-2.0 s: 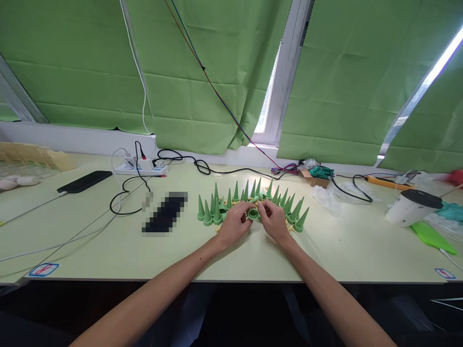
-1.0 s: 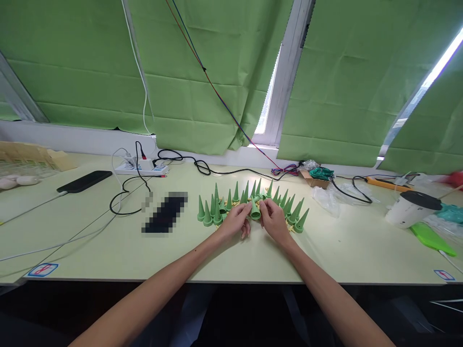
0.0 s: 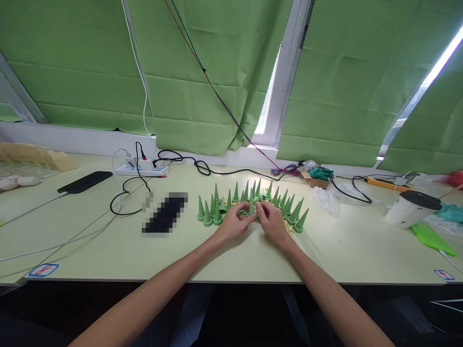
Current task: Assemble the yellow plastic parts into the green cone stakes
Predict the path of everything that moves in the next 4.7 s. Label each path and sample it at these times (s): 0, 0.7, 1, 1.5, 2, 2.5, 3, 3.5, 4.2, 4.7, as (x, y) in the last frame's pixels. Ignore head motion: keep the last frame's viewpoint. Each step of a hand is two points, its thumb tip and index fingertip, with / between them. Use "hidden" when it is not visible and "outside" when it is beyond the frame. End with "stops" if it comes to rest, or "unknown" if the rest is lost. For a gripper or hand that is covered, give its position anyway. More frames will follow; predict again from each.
left hand: (257, 214)/(251, 214) (256, 216)/(255, 214) (254, 216)/(260, 215) (253, 216)/(254, 206) (257, 207)/(253, 218) (259, 213)/(253, 215) (259, 214)/(252, 211) (254, 204)/(253, 215) (260, 215)/(259, 217) (258, 218)/(261, 219)

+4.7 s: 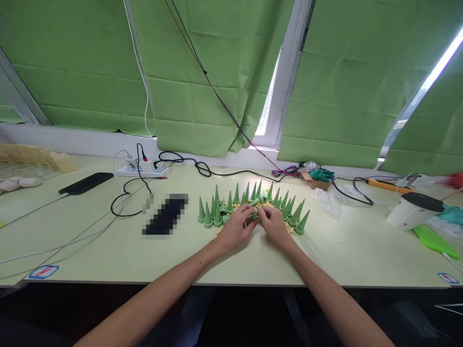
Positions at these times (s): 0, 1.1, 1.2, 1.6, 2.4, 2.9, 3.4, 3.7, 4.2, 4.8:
left hand: (259, 219)/(262, 221) (259, 211)/(254, 217) (261, 212)/(253, 218) (260, 218)/(257, 211) (256, 205)/(258, 218) (260, 212)/(261, 215) (261, 216)/(258, 218) (259, 217)/(255, 223) (256, 216)/(262, 213) (253, 207)/(251, 209)

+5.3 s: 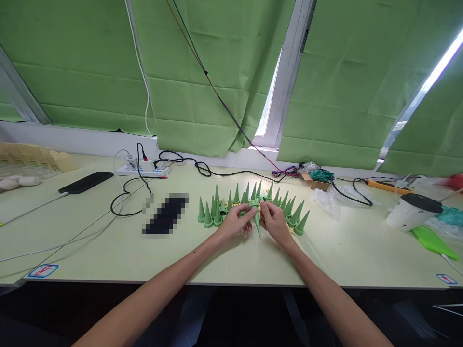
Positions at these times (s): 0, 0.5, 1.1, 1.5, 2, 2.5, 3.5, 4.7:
left hand: (258, 209)/(253, 217) (258, 215)/(255, 208) (253, 214)/(250, 214) (255, 205)/(257, 218) (258, 210)/(257, 217) (260, 216)/(261, 218) (257, 220)/(262, 219) (260, 214)/(252, 219)

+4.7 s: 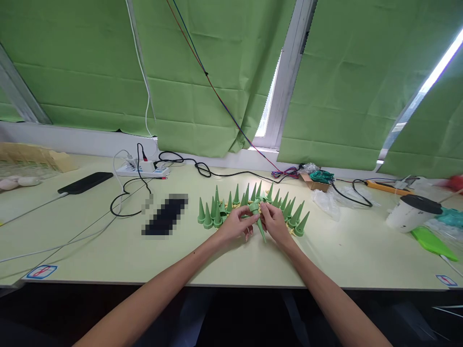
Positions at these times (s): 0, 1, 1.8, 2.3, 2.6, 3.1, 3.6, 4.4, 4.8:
left hand: (261, 215)/(252, 220) (258, 213)/(253, 222) (255, 210)/(256, 216) (259, 214)/(256, 221) (260, 217)/(257, 223) (259, 224)/(251, 227) (257, 224)/(257, 226) (251, 207)/(249, 211) (257, 209)/(256, 219)
right hand: (261, 204)/(265, 218) (262, 203)/(266, 217) (259, 205)/(262, 218) (257, 207)/(262, 220) (256, 208)/(264, 221) (256, 211)/(264, 224) (259, 213)/(265, 224) (261, 203)/(264, 217) (260, 203)/(264, 217)

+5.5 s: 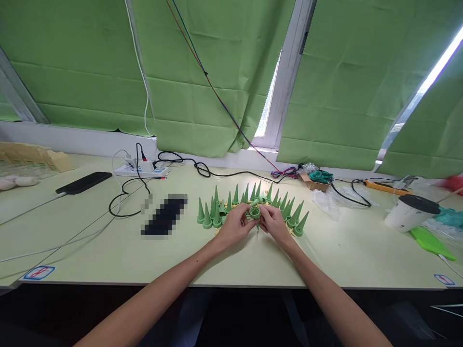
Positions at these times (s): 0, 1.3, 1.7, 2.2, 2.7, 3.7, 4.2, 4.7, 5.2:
left hand: (259, 220)/(254, 214) (255, 209)/(254, 216) (258, 214)/(257, 220) (259, 216)/(256, 223) (257, 213)/(253, 219) (253, 207)/(250, 220) stops
right hand: (259, 204)/(266, 218) (257, 206)/(261, 219) (257, 208)/(261, 219) (256, 208)/(262, 221) (257, 207)/(262, 219) (250, 222)/(253, 224) (250, 222)/(255, 228) stops

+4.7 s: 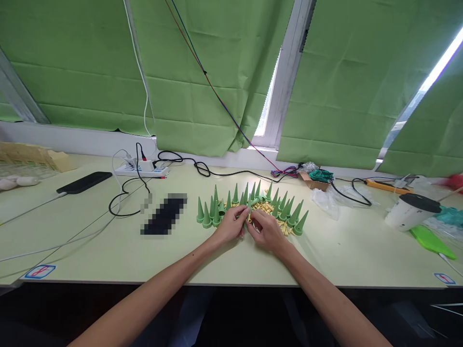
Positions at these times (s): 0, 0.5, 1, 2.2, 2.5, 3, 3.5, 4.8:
right hand: (250, 223)/(255, 229) (249, 223)/(255, 228) (250, 222)/(253, 225) (261, 204)/(260, 212) (265, 207)/(262, 204) (262, 214)/(256, 213) (262, 216)/(256, 214) (257, 209)/(253, 210)

